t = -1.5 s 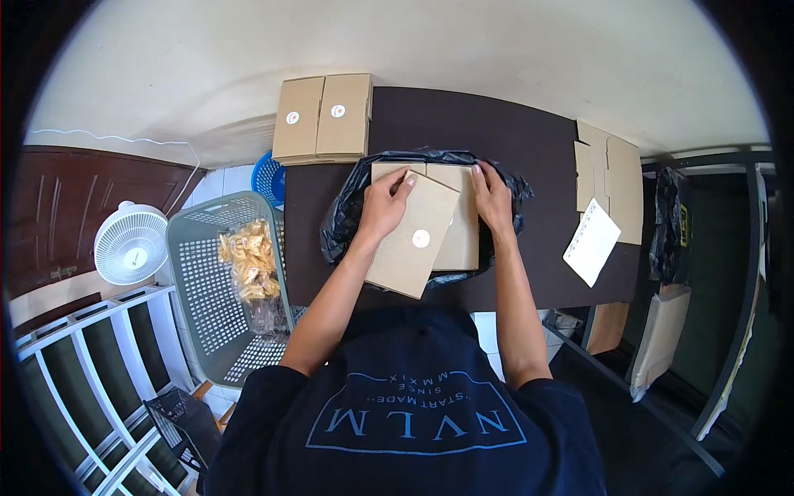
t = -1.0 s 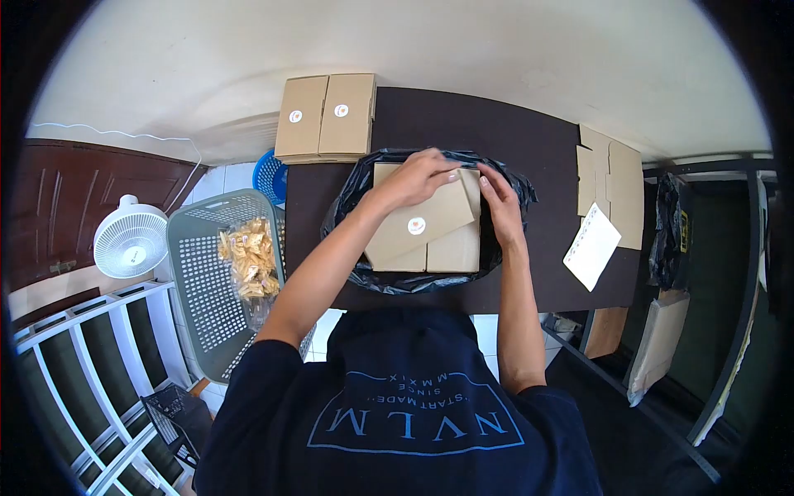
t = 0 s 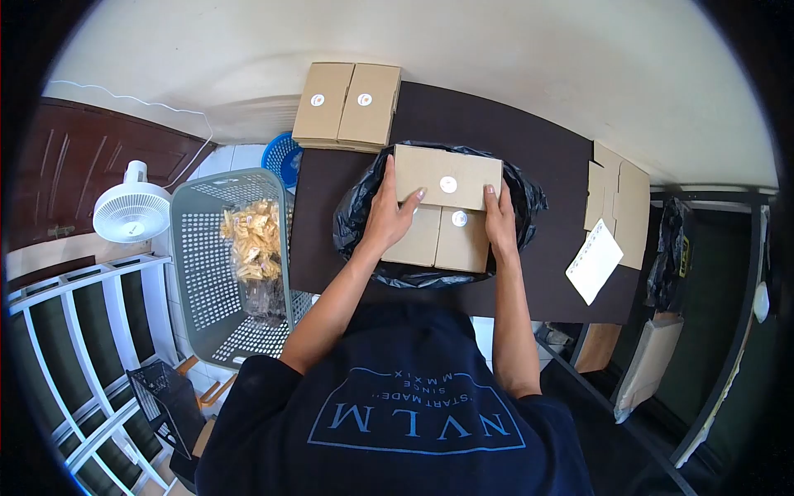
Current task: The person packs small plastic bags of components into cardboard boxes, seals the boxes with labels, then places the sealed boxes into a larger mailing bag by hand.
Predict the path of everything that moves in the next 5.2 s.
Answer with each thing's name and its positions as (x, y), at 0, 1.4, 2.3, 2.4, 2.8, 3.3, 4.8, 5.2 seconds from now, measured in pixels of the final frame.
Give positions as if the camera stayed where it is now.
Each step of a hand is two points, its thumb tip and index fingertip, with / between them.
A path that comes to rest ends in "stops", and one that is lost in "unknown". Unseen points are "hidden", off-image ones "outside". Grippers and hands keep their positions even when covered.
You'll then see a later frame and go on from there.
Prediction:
brown cardboard box with round label: (321, 100) (297, 102) (445, 237) (444, 238) (427, 237) (427, 237) (427, 237) hidden
brown cardboard box with round label: (370, 103) (393, 95) (521, 199) (512, 202) (485, 206) stops
brown cardboard box with round label: hidden (346, 127) (346, 127) (346, 127) (346, 127) (346, 127) (346, 174) (421, 201)
left hand: (421, 194)/(386, 158) (279, 118)/(281, 119) (411, 228)/(397, 207) (407, 226)/(387, 194) (414, 213)/(390, 176) (409, 209)/(389, 178) (307, 115)/(308, 111) (430, 150)/(418, 135)
right hand: (491, 188)/(496, 176) (423, 104)/(421, 104) (543, 228)/(540, 214) (533, 227)/(530, 217) (500, 226)/(505, 208) (494, 228)/(502, 208) (527, 210)/(530, 198) (508, 216)/(515, 204)

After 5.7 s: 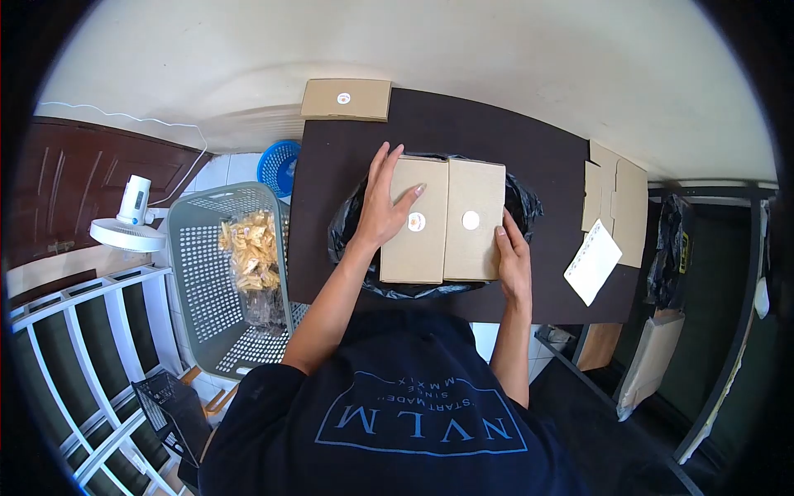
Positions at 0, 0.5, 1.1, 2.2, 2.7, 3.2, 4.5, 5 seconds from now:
brown cardboard box with round label: (474, 219) (477, 220) (476, 219) (478, 262) stops
brown cardboard box with round label: (414, 221) (417, 219) (417, 219) (418, 260) stops
brown cardboard box with round label: (346, 98) (346, 98) (346, 98) (304, 96) (471, 204) (518, 207) (458, 203) (452, 206)
left hand: (420, 188)/(401, 148) (422, 185)/(407, 148) (424, 186)/(411, 151) (266, 122)/(259, 125) (387, 223)/(382, 218) (407, 217)/(391, 201) (410, 211)/(400, 199) (353, 213)/(325, 199)
right hand: (500, 227)/(501, 209) (498, 221)/(512, 207) (468, 218)/(506, 198) (546, 236)/(546, 231) (532, 224)/(539, 206) (562, 245)/(565, 232) (510, 218)/(516, 213) (539, 218)/(544, 226)

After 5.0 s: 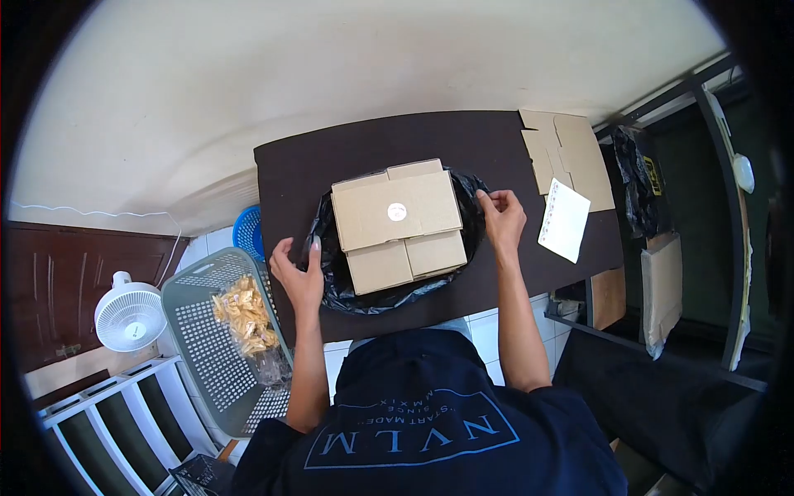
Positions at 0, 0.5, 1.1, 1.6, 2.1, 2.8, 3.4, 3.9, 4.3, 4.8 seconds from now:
brown cardboard box with round label: (435, 252) (435, 252) (435, 252) (452, 258) hidden hidden hidden hidden hidden hidden
brown cardboard box with round label: (397, 211) (397, 211) (397, 211) (405, 213) (449, 183) (494, 147) stops
black plastic bag: (399, 298) (398, 290) (396, 299) (383, 293) (422, 221) (460, 185) stops
white sticker sheet: (564, 219) (564, 219) (564, 219) (564, 219) (564, 219) (564, 219) (563, 223) (552, 244) (557, 247) (533, 254)
small round white sticker: hidden hidden hidden hidden hidden hidden hidden (575, 210) (587, 214) (585, 230)
left hand: (313, 245)/(286, 240) (303, 224)/(307, 213) (280, 245)/(289, 240) (273, 230)/(266, 209) (236, 170)/(222, 149) (395, 277)/(387, 260) (562, 220)/(557, 214) (570, 218)/(565, 214) (574, 220)/(573, 223) (558, 226)/(556, 227)
right hand: (482, 193)/(490, 199) (477, 180)/(476, 185) (499, 209)/(499, 188) (514, 178)/(511, 156) (607, 105)/(592, 90) (624, 177)/(620, 174) (578, 197)/(581, 187) (586, 234)/(585, 235) (590, 221)/(587, 213) (590, 229)/(589, 226)

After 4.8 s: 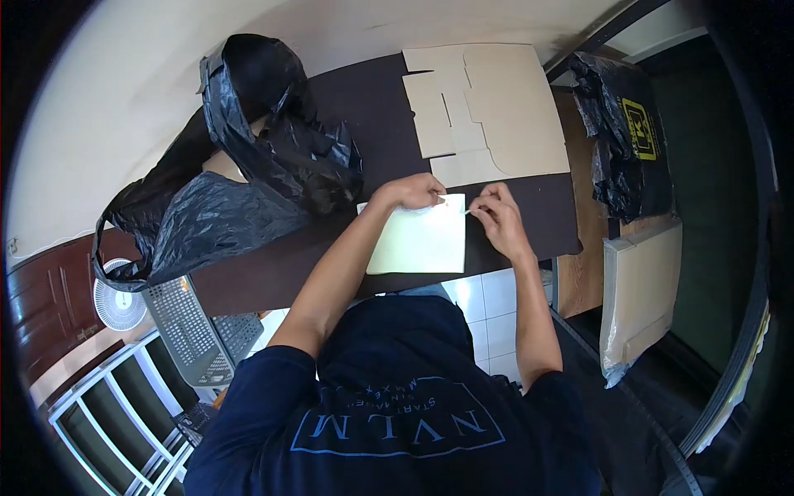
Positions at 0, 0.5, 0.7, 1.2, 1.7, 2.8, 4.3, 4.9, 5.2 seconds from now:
black plastic bag: (242, 188) (242, 188) (242, 188) (241, 185) (245, 190) (269, 186) (281, 188) stops
small round white sticker: (468, 212) (487, 125) (88, 138) (141, 131) (142, 145) (228, 113) (226, 132) (217, 134) (220, 154)
left hand: (440, 203)/(444, 203) (342, 274)/(343, 255) (180, 228)/(145, 206) (186, 195)/(179, 186) (186, 198)/(185, 187) (197, 195)/(194, 182) (227, 182)/(224, 184) (231, 193)/(230, 184) (236, 190)/(231, 189)
right hand: (478, 211)/(477, 207) (447, 213)/(495, 134) (159, 241)/(96, 150) (182, 159)/(141, 133) (184, 192)/(146, 145) (245, 150)/(236, 109) (250, 163)/(228, 132) (245, 160)/(214, 137) (249, 180)/(220, 157)

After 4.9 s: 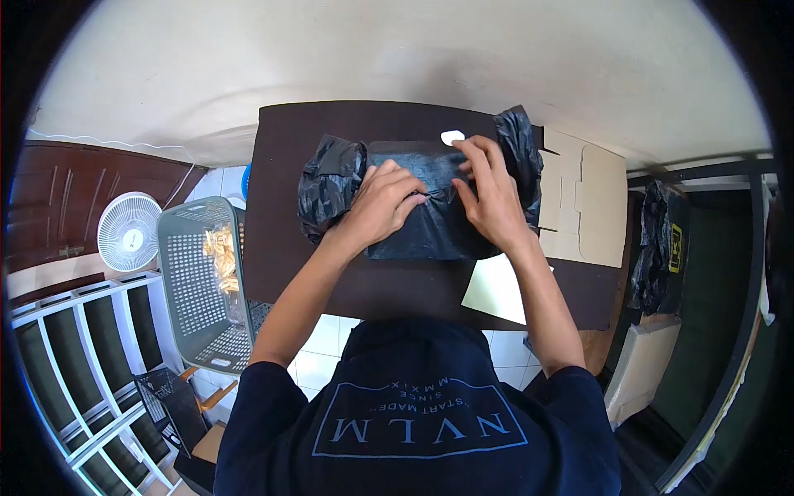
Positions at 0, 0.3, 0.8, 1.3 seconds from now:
small round white sticker: (452, 138) (435, 157) (441, 148) (446, 144)
left hand: (422, 201)/(421, 190) (424, 198)/(416, 194) (420, 194)/(401, 194) (404, 187)/(386, 184)
right hand: (463, 179)/(459, 143) (454, 199)/(444, 163) (452, 190)/(447, 151) (453, 193)/(452, 151)

